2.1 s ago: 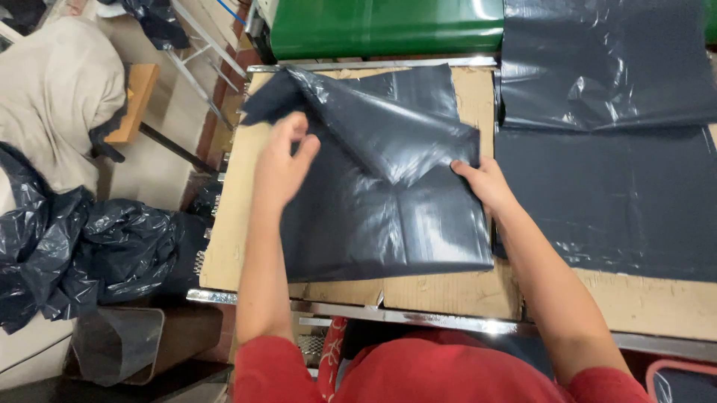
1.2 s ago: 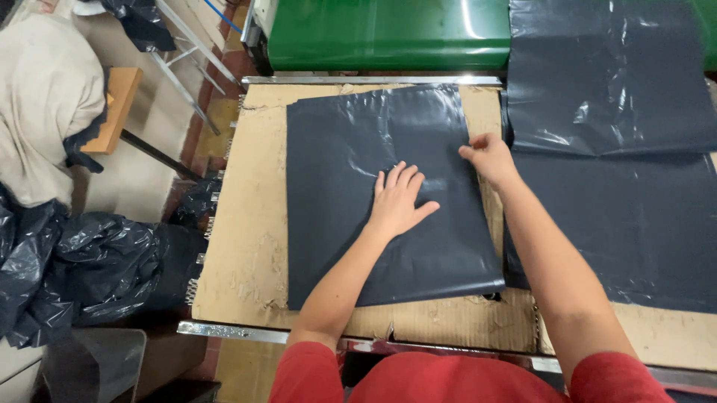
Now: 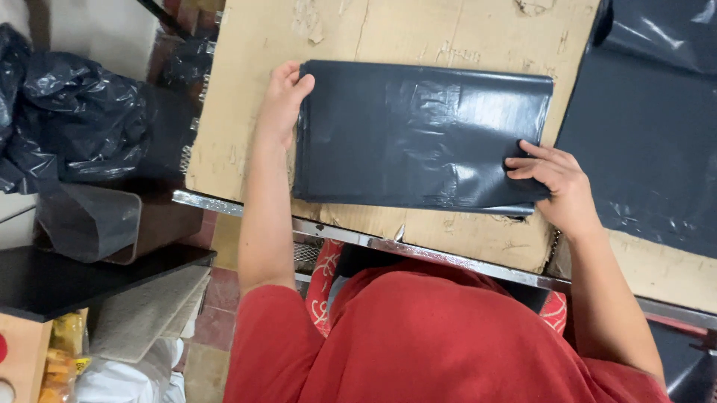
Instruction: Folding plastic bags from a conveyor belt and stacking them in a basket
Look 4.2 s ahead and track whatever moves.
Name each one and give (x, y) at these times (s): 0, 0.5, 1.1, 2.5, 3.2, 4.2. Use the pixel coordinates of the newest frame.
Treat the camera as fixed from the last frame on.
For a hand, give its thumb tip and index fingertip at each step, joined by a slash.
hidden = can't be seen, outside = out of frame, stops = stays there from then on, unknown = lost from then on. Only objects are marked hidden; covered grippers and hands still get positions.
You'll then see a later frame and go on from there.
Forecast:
black plastic bag: (420, 138) (416, 138) (422, 139) (360, 146) stops
black plastic bag: (655, 101) (655, 101) (655, 101) (644, 122) (674, 80) (606, 111)
left hand: (311, 78)/(297, 64) (449, 120)/(451, 78) (354, 202)/(352, 185) (582, 235)/(607, 190) (573, 174)/(588, 158) outside
right hand: (529, 178)/(513, 181) (424, 121)/(431, 80) (401, 196)/(408, 157) outside outside outside

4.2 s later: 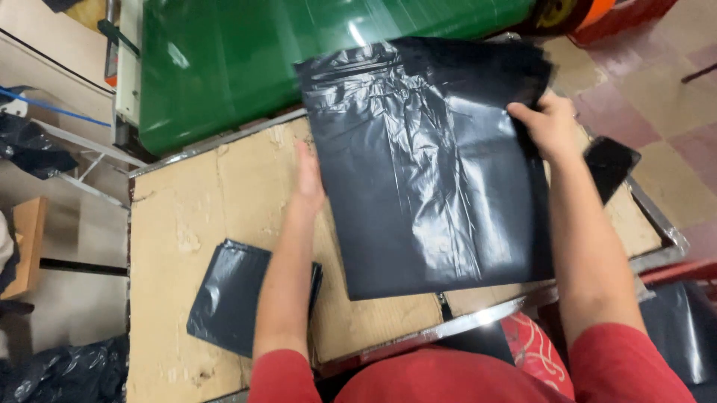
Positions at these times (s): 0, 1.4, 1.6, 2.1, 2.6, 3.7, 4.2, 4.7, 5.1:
black plastic bag: (431, 168) (431, 181) (438, 194) (437, 207) (435, 207) (476, 224) (475, 231) (226, 325) (213, 335)
left hand: (302, 135)/(340, 134) (328, 145)/(371, 151) (338, 157)/(367, 164) (433, 185)/(417, 158) (409, 278)/(399, 234) (431, 200)/(415, 204) (453, 195)/(439, 185) (210, 281)/(185, 288) (203, 276)/(198, 288)
right hand: (510, 105)/(520, 104) (512, 156)/(510, 161) (520, 210)/(523, 207) (450, 205)/(451, 166) (473, 195)/(479, 167) (524, 272)/(519, 266) (513, 269)/(518, 257) (340, 283)/(338, 257) (298, 297)/(298, 280)

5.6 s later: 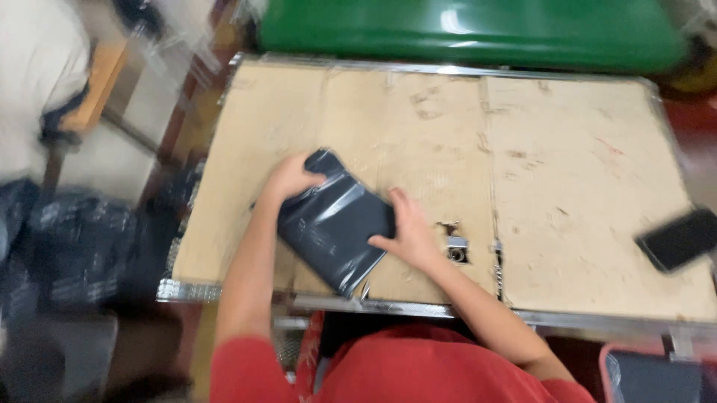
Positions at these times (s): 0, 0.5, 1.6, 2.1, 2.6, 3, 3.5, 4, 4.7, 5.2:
black plastic bag: (330, 227) (482, 259) outside hidden hidden hidden hidden hidden hidden hidden
black plastic bag: (333, 221) (499, 246) outside (677, 399) (661, 393) (658, 398) (693, 394) (693, 394) hidden hidden
left hand: (329, 182)/(316, 165) (504, 208)/(497, 152) (626, 364)/(645, 357) outside/(601, 392) (605, 402)/(601, 391) outside/(604, 392) (618, 370)/(623, 364) (398, 168)/(397, 166) (386, 86)/(382, 85) (358, 70)/(369, 72)
right hand: (370, 242)/(389, 193) (496, 256)/(506, 246) outside outside (661, 399)/(698, 377) (654, 399)/(695, 377) (701, 385)/outside (517, 215)/(520, 196) (500, 102)/(514, 99) (518, 80)/(515, 79)

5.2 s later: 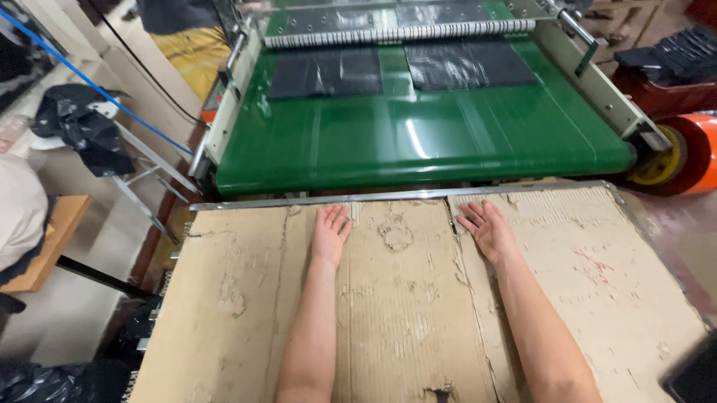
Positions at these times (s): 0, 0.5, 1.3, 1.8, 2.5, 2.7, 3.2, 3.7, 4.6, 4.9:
black plastic bag: (327, 69) (324, 138) outside (332, 302) (325, 306) (329, 302) (328, 299) (320, 357) (344, 393) (365, 391)
black plastic bag: (468, 64) (498, 128) (526, 278) stops
left hand: (319, 208)/(332, 206) (293, 213)/(312, 206) unknown
right hand: (486, 202)/(482, 199) (521, 186)/(509, 196) outside (401, 286)/(403, 284) (395, 273)/(413, 257) (394, 247)/(410, 238) (367, 207)/(369, 199) (413, 363)/(410, 368) outside outside

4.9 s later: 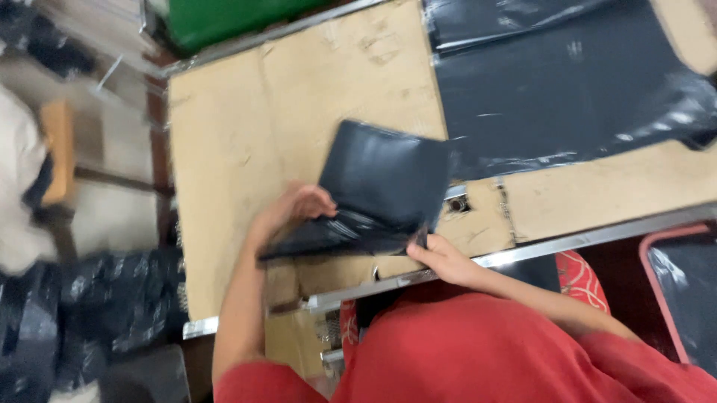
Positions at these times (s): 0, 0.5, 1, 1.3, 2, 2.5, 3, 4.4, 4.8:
black plastic bag: (375, 196) (315, 200) stops
black plastic bag: (560, 73) (560, 73) (579, 28) (591, 22) (698, 203) (619, 125) (526, 87) (525, 68) (565, 94)
left hand: (305, 185)/(334, 203) (283, 191)/(260, 176) (538, 169)/(531, 132) (558, 175)/(529, 117) (433, 373)/(425, 341) (433, 23)/(452, 24) (430, 92)/(419, 94) (539, 101)/(532, 74) (416, 57)/(453, 55)
right hand: (409, 246)/(393, 241) (594, 95)/(623, 65) (620, 78)/(661, 60) (654, 38)/(665, 14) outside outside (604, 13)/(613, 17) outside (660, 72)/(656, 69)

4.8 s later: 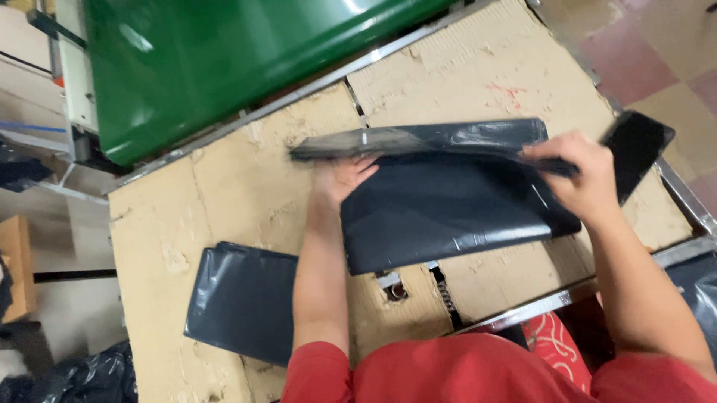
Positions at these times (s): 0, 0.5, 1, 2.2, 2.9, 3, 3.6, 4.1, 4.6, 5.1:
black plastic bag: (244, 302) (244, 302) (244, 302) (244, 302) (244, 302) (244, 302) hidden hidden (258, 311) (408, 381)
black plastic bag: (448, 190) (449, 194) (453, 201) (483, 218) (503, 206) (505, 210) (233, 310) (254, 292) (255, 308) (415, 372)
left hand: (327, 142)/(361, 136) (353, 181)/(349, 171) (461, 179)/(454, 146) (413, 185)/(436, 231) (449, 191)/(425, 182) (449, 192)/(433, 184) (178, 307)/(157, 306) (207, 279)/(195, 284) (233, 283)/(214, 267) (388, 356)/(393, 371)
right hand: (535, 158)/(529, 157) (582, 225)/(547, 212) (432, 188)/(433, 152) (508, 284)/(503, 277) (540, 244)/(538, 245) (539, 243)/(541, 239) (286, 313)/(288, 288) (295, 292)/(300, 272) (287, 313)/(272, 265) (432, 360)/(443, 325)

